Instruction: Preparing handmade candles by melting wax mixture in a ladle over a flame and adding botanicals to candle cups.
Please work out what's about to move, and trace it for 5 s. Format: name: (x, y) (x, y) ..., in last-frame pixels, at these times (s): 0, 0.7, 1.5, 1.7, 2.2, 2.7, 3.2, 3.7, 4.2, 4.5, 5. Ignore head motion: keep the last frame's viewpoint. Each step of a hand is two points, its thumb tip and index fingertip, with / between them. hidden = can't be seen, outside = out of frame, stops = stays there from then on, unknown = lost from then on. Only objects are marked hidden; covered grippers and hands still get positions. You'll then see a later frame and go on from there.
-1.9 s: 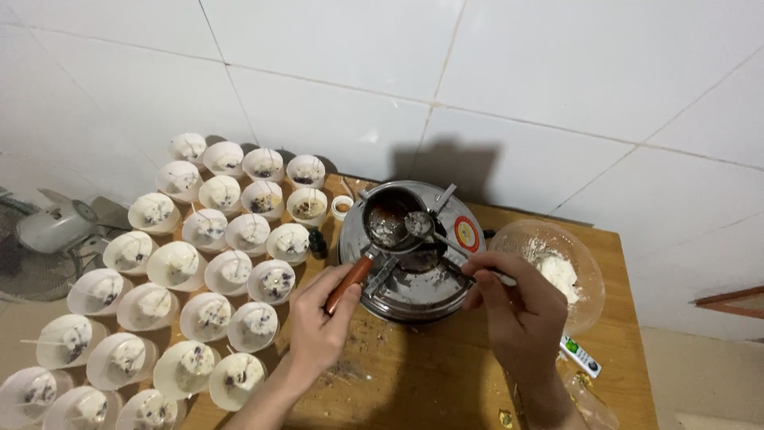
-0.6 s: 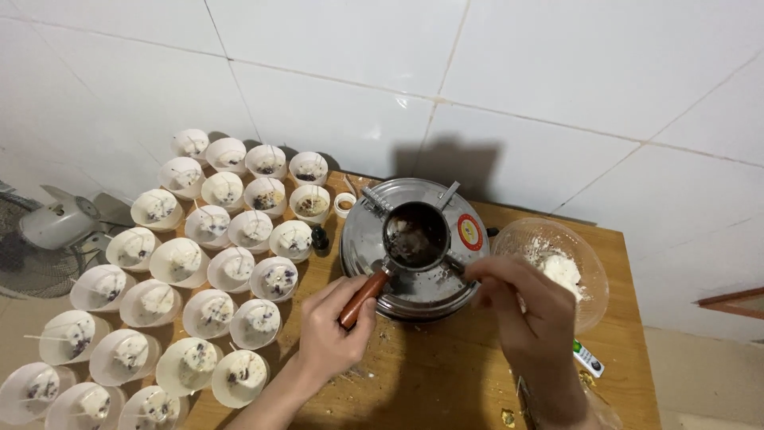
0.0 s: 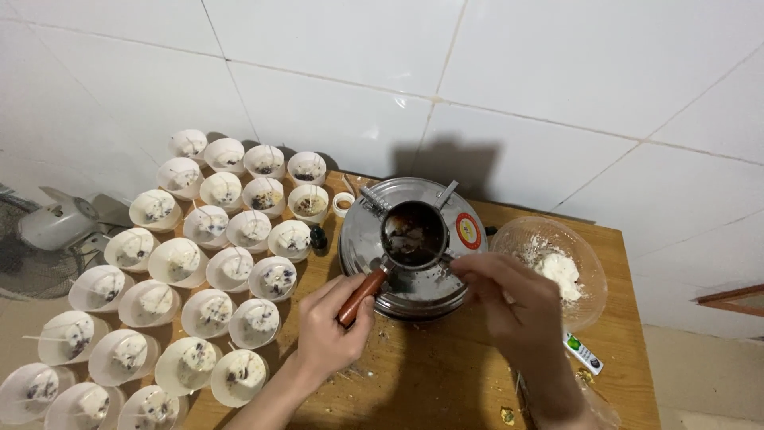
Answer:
right hand: (472, 270)/(458, 260) (478, 267)/(468, 254) (466, 279)/(453, 269) (468, 276)/(455, 266) (466, 272)/(457, 262) (471, 275)/(460, 264) (469, 279)/(459, 269) (461, 281)/(451, 272) (472, 277)/(463, 269) stops

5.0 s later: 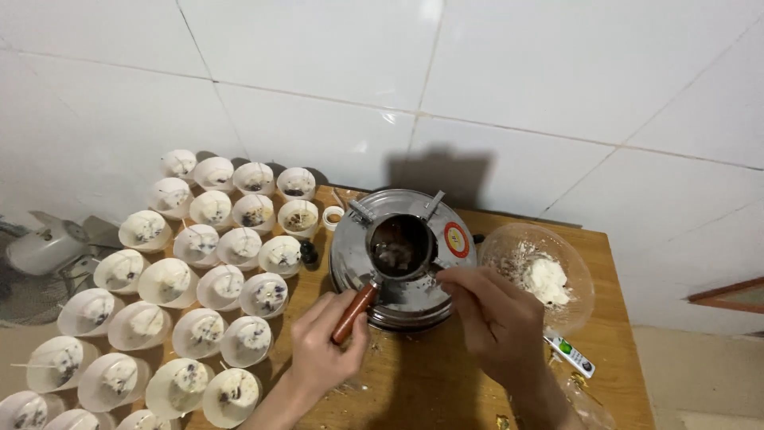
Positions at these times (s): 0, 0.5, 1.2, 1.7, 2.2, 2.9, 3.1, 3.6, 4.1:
metal stirring spoon: (429, 264) (439, 253) (432, 269) (436, 274) (429, 270) (429, 253) (429, 252) (429, 267) (408, 268)
right hand: (458, 284)/(452, 273) (467, 280)/(458, 267) (460, 287)/(448, 276) (464, 289)/(453, 281) (455, 291)/(445, 283) (460, 279)/(449, 267) (457, 277)/(446, 263) (448, 280)/(441, 270) (441, 282)/(421, 280)

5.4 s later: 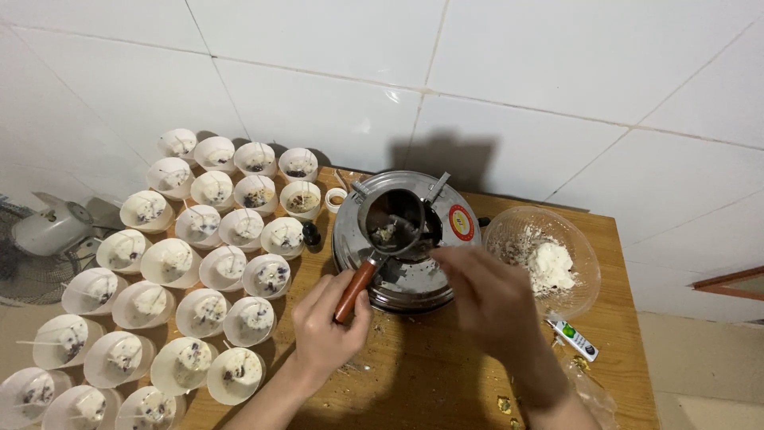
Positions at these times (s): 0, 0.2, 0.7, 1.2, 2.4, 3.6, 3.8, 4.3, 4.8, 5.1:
metal stirring spoon: (421, 247) (390, 272) (420, 237) (422, 240) (425, 240) (421, 249) (398, 267) (418, 238) stops
right hand: (441, 268)/(429, 261) (405, 299)/(400, 292) (471, 242)/(450, 239) (458, 263)/(443, 263) (462, 261)/(445, 261) (444, 266)/(436, 259) (416, 294)/(412, 290) (472, 243)/(452, 245) (460, 251)/(443, 250) (453, 258)/(441, 252)

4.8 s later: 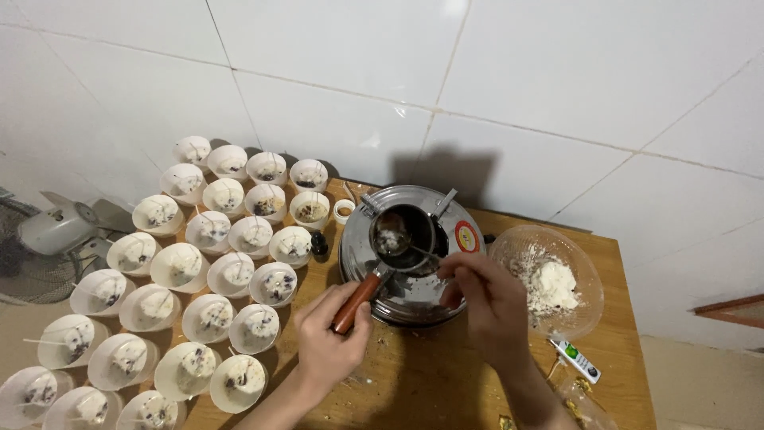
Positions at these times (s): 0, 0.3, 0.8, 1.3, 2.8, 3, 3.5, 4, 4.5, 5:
metal stirring spoon: (424, 253) (425, 252) (432, 252) (435, 257) (431, 251) (445, 248) (424, 260) (419, 268) (438, 243) (448, 247)
right hand: (467, 266)/(450, 264) (461, 272)/(448, 267) (462, 274)/(448, 267) (472, 273)/(457, 263) (468, 268)/(454, 268) (479, 266)/(464, 265) (457, 272)/(444, 266) (440, 286)/(434, 286) (488, 253)/(467, 256) (478, 266)/(466, 262)

